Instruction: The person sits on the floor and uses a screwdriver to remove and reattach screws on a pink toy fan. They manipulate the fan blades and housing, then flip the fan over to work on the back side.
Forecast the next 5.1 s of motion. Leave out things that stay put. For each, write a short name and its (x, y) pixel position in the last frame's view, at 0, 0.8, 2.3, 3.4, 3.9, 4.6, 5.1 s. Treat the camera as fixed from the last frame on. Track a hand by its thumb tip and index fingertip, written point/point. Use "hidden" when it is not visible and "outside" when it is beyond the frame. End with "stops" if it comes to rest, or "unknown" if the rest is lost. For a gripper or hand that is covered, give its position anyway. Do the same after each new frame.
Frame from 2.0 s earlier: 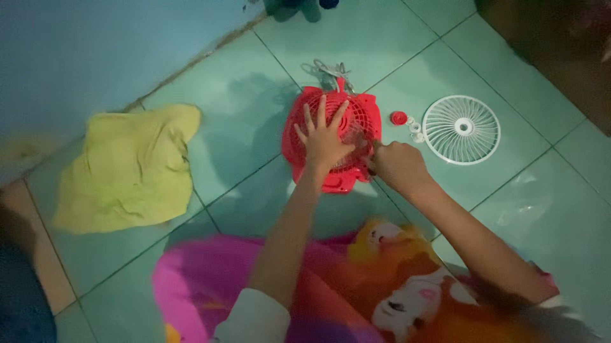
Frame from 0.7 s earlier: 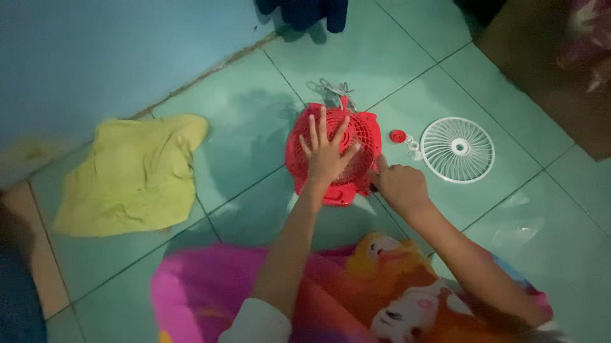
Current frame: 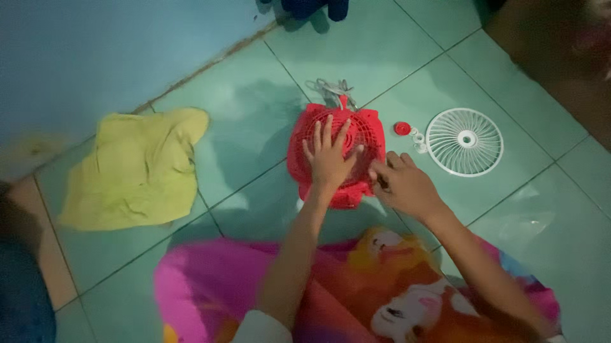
black and orange screwdriver: (383, 179) (386, 192) (393, 189) stops
left hand: (362, 147)/(347, 120) (363, 151)/(345, 125) (361, 154)/(338, 126) stops
right hand: (374, 183)/(377, 170) (382, 183)/(406, 185) (406, 203)/(392, 186) (387, 193)/(399, 185) (389, 191)/(399, 180) (385, 194)/(401, 179) (389, 179)/(410, 187)

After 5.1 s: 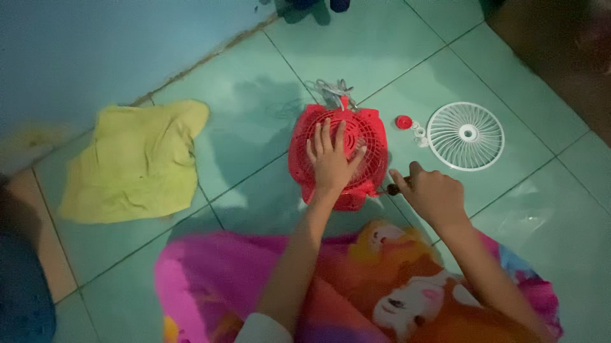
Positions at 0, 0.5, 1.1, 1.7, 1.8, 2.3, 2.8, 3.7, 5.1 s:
right hand: (393, 175)/(414, 182) (396, 181)/(416, 180) (397, 190)/(411, 179) (389, 189)/(400, 175) (390, 182)/(409, 184) (402, 186)/(422, 190) (395, 179)/(418, 181) (392, 193)/(414, 179) (394, 201)/(396, 185)

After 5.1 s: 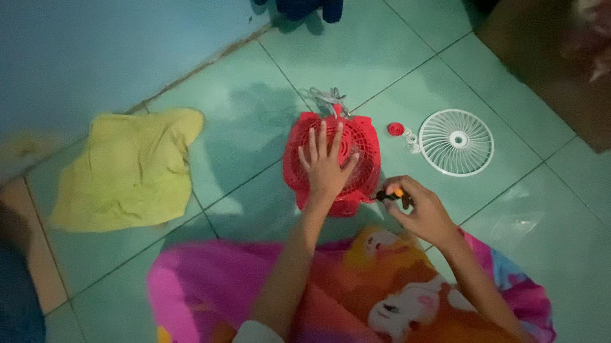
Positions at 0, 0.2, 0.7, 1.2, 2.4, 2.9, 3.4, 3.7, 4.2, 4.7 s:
right hand: (388, 205)/(389, 190) (389, 192)/(399, 181) (392, 193)/(398, 179) (388, 196)/(385, 174) (377, 206)/(388, 192) (389, 197)/(383, 181) (376, 212)/(386, 195) (386, 199)/(379, 180) (402, 191)/(384, 180) (387, 197)/(395, 186)

